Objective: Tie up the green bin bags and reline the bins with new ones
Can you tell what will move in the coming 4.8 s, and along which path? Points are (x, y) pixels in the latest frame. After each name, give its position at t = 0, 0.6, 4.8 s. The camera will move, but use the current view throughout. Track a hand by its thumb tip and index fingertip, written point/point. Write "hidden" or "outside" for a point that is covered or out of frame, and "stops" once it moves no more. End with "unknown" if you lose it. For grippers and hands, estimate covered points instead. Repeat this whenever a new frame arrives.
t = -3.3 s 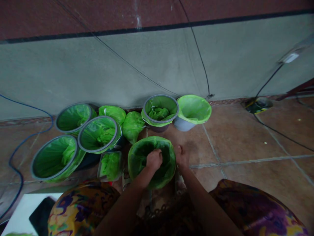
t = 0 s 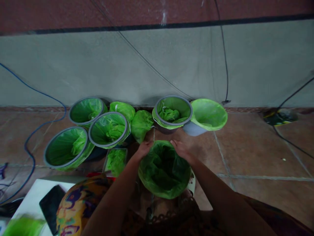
green bin liner: (164, 169) (163, 166) (162, 160)
grey bin rim ring: (173, 110) (173, 110) (162, 159)
left hand: (154, 144)/(155, 148) (151, 149)/(149, 142) (143, 155)/(141, 158)
right hand: (171, 141)/(169, 144) (176, 148)/(175, 147) (185, 157)/(185, 152)

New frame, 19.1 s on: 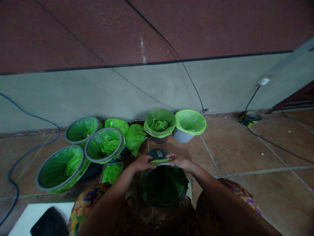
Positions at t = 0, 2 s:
left hand: (156, 169)/(155, 164) (157, 161)/(158, 158)

